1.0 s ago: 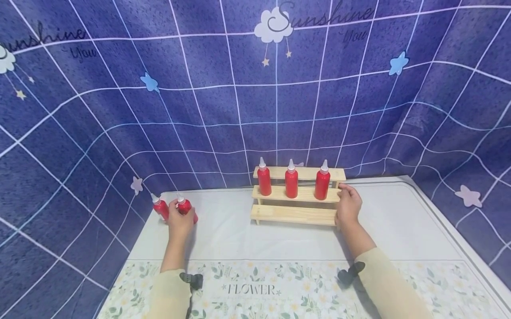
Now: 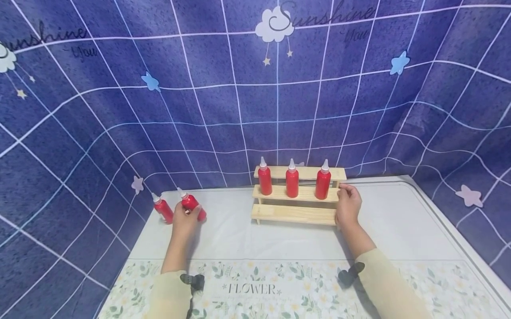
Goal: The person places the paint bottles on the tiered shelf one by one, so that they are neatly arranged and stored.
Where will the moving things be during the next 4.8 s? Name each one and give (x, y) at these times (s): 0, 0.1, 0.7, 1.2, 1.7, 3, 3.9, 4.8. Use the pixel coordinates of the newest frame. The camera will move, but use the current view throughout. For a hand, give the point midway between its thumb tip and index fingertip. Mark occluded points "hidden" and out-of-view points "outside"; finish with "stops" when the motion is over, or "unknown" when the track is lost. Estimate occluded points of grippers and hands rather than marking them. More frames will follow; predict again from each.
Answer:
red paint bottle with white nozzle: (193, 207) (196, 206) (207, 203) (219, 202) (230, 202) (250, 202) (261, 203) (263, 201)
left hand: (187, 205) (189, 205) (201, 202) (214, 201) (226, 201) (246, 199) (256, 202) (258, 197)

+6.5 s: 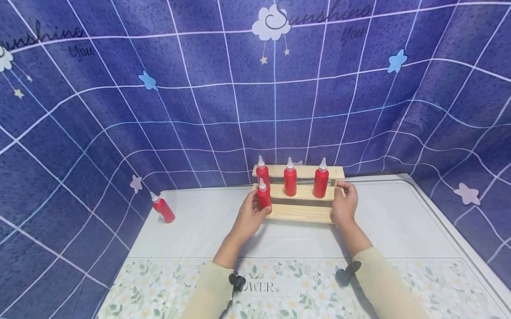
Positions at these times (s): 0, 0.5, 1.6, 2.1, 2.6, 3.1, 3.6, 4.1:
left hand: (259, 198) (257, 197) (237, 199) (221, 193) (208, 191) (196, 194) (179, 193) (156, 194)

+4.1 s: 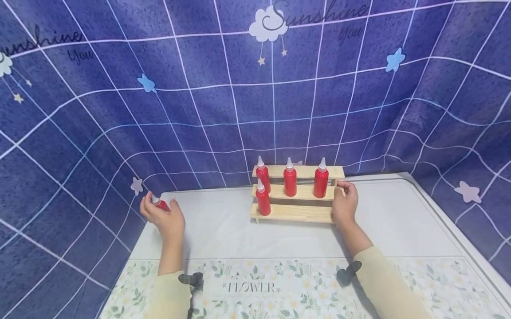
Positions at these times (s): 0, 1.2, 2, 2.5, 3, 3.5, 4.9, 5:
red paint bottle with white nozzle: (163, 209) (162, 208) (164, 210) (171, 211) (189, 208) (198, 205) (227, 206) (228, 206)
left hand: (156, 196) (154, 205) (162, 214) (169, 213) (187, 210) (196, 207) (225, 208) (225, 208)

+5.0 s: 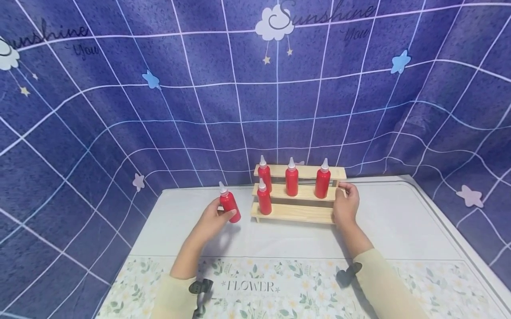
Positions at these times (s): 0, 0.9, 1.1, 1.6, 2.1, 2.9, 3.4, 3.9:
red paint bottle with white nozzle: (229, 204) (250, 207) (255, 207) (262, 208) (274, 208) (284, 207) (287, 203) (288, 201)
left hand: (226, 206) (249, 209) (253, 209) (259, 208) (271, 208) (280, 207) (280, 203) (282, 202)

